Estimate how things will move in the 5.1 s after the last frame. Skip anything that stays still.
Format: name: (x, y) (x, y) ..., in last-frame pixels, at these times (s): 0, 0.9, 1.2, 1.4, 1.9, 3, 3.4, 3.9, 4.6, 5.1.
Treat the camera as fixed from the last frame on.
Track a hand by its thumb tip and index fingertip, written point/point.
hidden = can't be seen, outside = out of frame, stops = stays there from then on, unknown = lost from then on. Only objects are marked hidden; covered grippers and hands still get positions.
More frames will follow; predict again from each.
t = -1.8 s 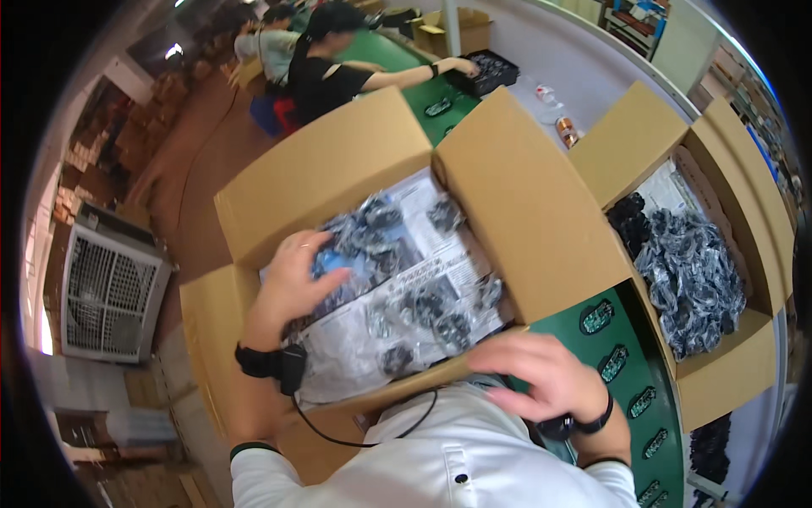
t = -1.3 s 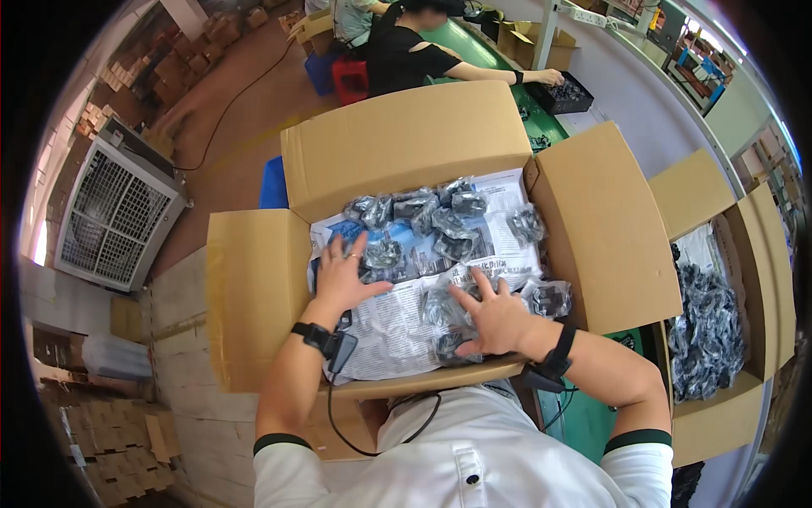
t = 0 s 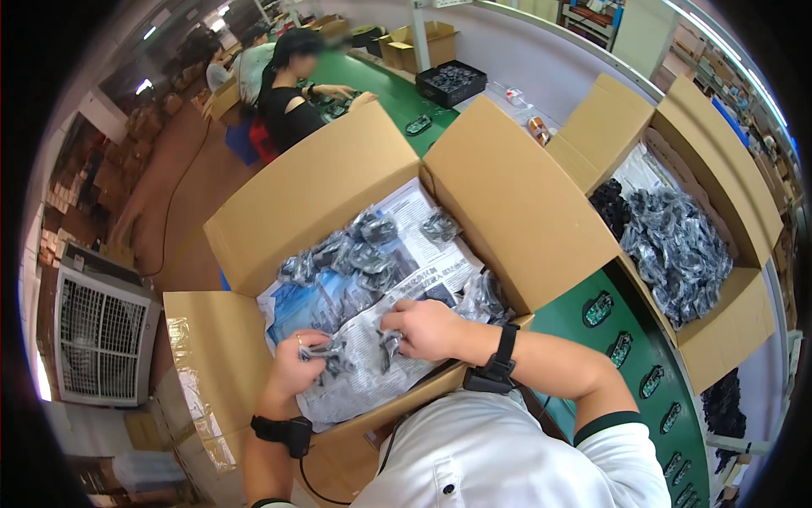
newspaper sheet: (374, 305) (374, 305) (374, 305) (376, 312) (360, 309) (176, 385) (348, 389) (364, 334) (342, 373) hidden
left hand: (319, 363)/(324, 345) (606, 323)/(630, 285) (360, 327)/(341, 288) (339, 386)/(313, 343) (293, 319)/(294, 299) (146, 459)/(135, 466) (346, 406)/(333, 408) (363, 332)/(363, 327) (362, 379)/(367, 377) (263, 497)/(250, 478)
right hand: (401, 347)/(384, 331) (670, 316)/(673, 301) (477, 377)/(452, 345) (450, 344)/(431, 303) (372, 357)/(341, 271) (351, 427)/(296, 390) (432, 342)/(430, 334) (381, 326)/(390, 297) (455, 378)/(441, 356) (408, 357)/(364, 326)

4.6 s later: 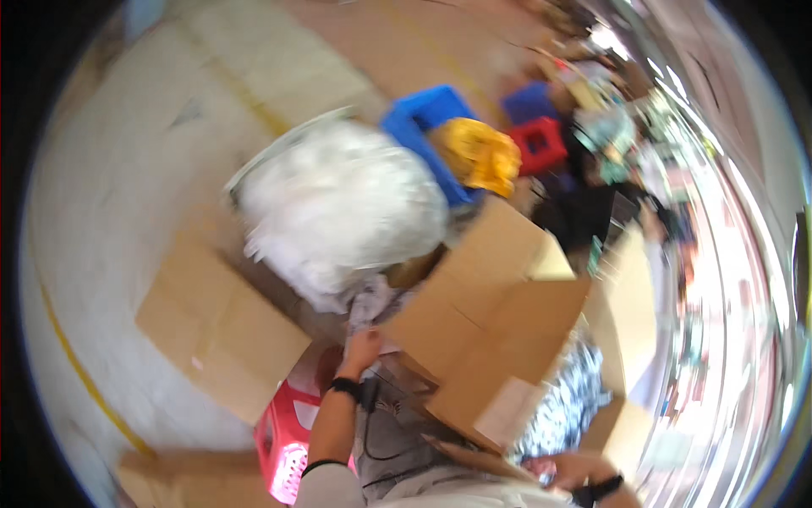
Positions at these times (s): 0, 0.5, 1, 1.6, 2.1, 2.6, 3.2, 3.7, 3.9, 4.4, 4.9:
cardboard box of bagged dark parts: (552, 387) (552, 387) (559, 407) (547, 397) (545, 405) (542, 408) (520, 384) (520, 384) (519, 388) (509, 378) (507, 383)
handful of bagged black parts: hidden hidden (513, 412) (520, 392) (658, 493) outside hidden hidden hidden hidden hidden
handful of bagged black parts: hidden hidden hidden hidden hidden hidden hidden (566, 366) (566, 366) (572, 374) (655, 430)
left hand: (378, 339)/(377, 340) (413, 494)/(393, 417) (490, 448)/(535, 389) (506, 446)/(542, 399) (539, 443)/(567, 418) (549, 446)/(574, 425) (589, 470)/(611, 443) (472, 389)/(501, 328) (488, 417)/(484, 350) (472, 383)/(479, 347) (479, 374)/(479, 343)
right hand: (543, 493)/(526, 466) (507, 439)/(524, 393) (501, 439)/(516, 390) (493, 433)/(515, 388) (639, 491)/(669, 495) outside (556, 467)/(573, 431) (525, 388)/(544, 349) (530, 380)/(550, 345) (541, 383)/(558, 361) (633, 439)/(653, 423)

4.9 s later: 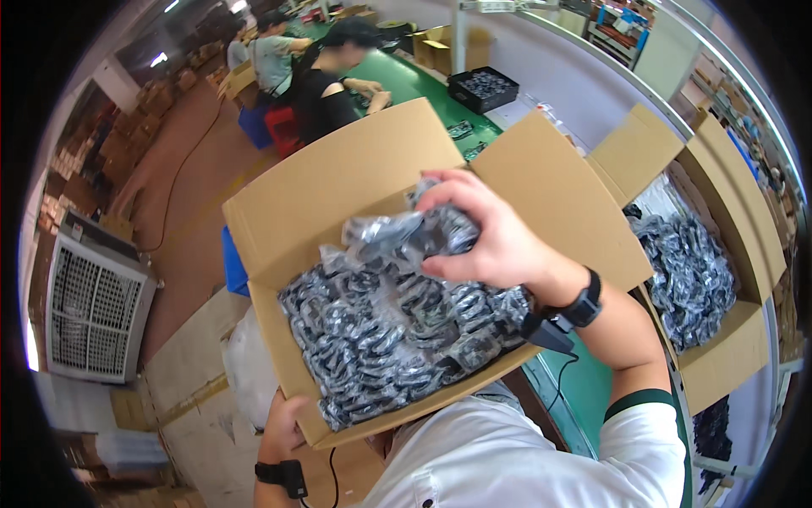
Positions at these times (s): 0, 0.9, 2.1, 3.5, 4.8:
cardboard box of bagged dark parts: (400, 317) (365, 311) (389, 319) (361, 326) (216, 358)
handful of bagged black parts: (416, 232) (525, 183) hidden hidden (522, 226)
handful of bagged black parts: hidden hidden (407, 304) (495, 178) (465, 215)
left hand: (304, 402)/(304, 377) (281, 419)/(277, 416) (312, 415)/(311, 399) (284, 421)/(284, 415) (231, 451)/(226, 441)
right hand: (434, 268)/(424, 211) (521, 198)/(528, 179) (432, 340)/(392, 313) (489, 202)/(492, 169) (250, 274)/(254, 261)

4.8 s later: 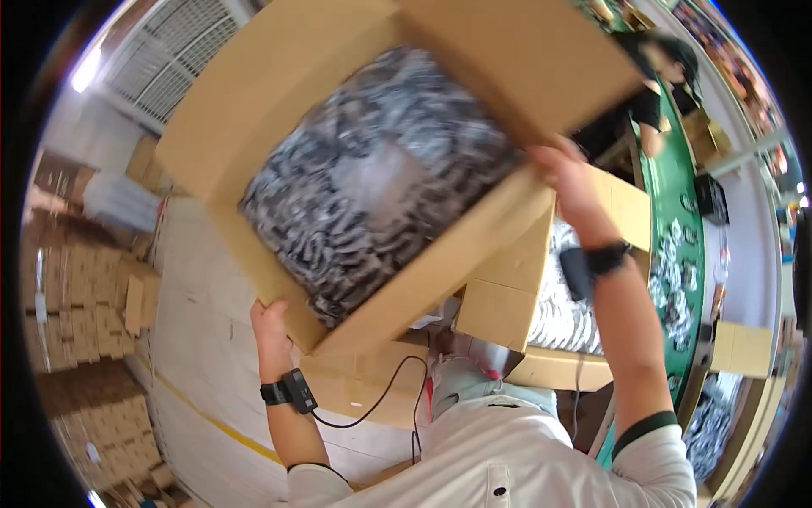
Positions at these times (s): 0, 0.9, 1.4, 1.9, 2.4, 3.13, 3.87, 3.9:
cardboard box of bagged dark parts: (374, 184) (347, 198) (338, 206) stops
left hand: (284, 300)/(282, 283) (376, 296)/(351, 265) (462, 403)/(456, 395) (488, 400)/(478, 401) (475, 412)/(462, 413) (515, 377)/(499, 370) (426, 398)/(420, 390) (417, 404)/(407, 400)
right hand: (536, 148)/(532, 137) (545, 426)/(543, 422) (591, 468)/(600, 459) (564, 478)/(585, 466) (546, 505)/(568, 491) (563, 476)/(574, 466) (592, 459)/(595, 455) (592, 460)/(595, 455)

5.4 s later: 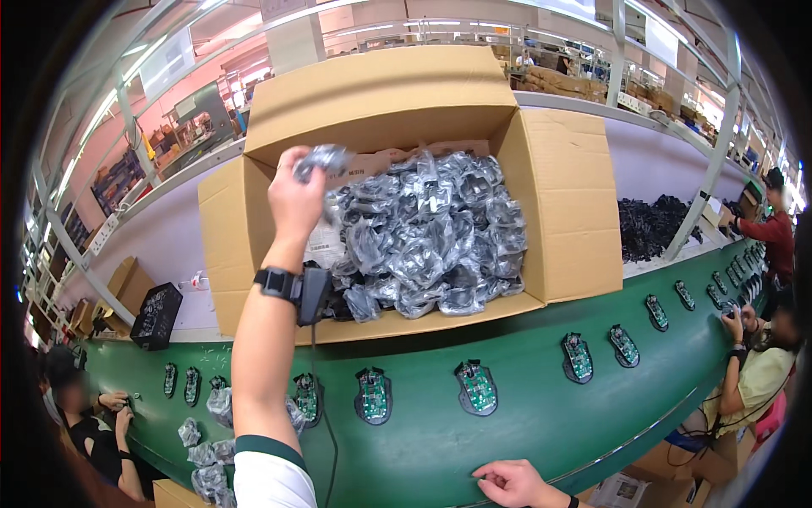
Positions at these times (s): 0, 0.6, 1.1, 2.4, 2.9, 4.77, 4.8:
clear plastic parts bag: hidden hidden hidden (303, 300) (349, 471) (303, 438) (303, 438)
bagged black part: hidden (278, 423) (276, 425) (303, 419) hidden hidden hidden
left hand: (319, 164)/(308, 154) (382, 483)/(392, 444) (274, 439)/(252, 412) (347, 471)/(341, 459) (325, 463)/(302, 399) (268, 435)/(271, 430) (271, 437)/(274, 432)
right hand: (481, 482)/(479, 473) (491, 488)/(486, 480) (398, 498)/(394, 485) (318, 283)/(320, 276) (345, 440)/(343, 433) (315, 409)/(314, 413) (315, 411)/(312, 413)

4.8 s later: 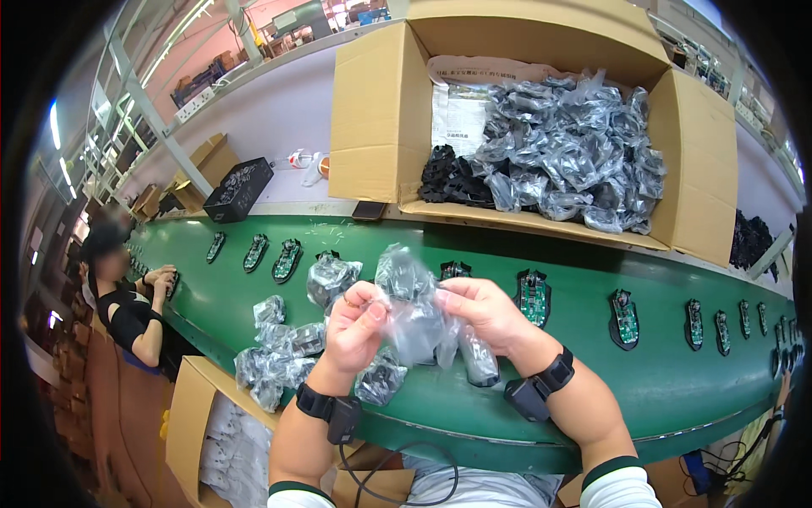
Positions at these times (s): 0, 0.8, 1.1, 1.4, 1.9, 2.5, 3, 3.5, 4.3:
clear plastic parts bag: (412, 317) (456, 283) (510, 294) (496, 362) (498, 362) (504, 359) (512, 353) (561, 359) (536, 414)
clear plastic parts bag: hidden hidden (438, 306) (434, 312) (442, 319) (455, 345) (460, 346) (556, 331) (525, 400)
bunch of black plastic parts: hidden (442, 355) (442, 355) (442, 355) (442, 355) (442, 355) (442, 355) (442, 355) (501, 356)
left hand: (376, 307)/(381, 303) (415, 301)/(407, 271) (426, 310)/(429, 295) (412, 294)/(412, 288) (416, 309)/(416, 307) (416, 319)/(416, 316) (425, 323)/(427, 318) (459, 375)/(467, 311) (487, 385)/(498, 346)
right hand: (439, 288)/(426, 295) (499, 262)/(496, 266) (534, 245)/(548, 257) (444, 324)/(464, 264) (463, 308)/(462, 306) (489, 312)/(478, 301) (489, 313)/(477, 303) (565, 291)/(574, 301) (506, 388)/(511, 337)

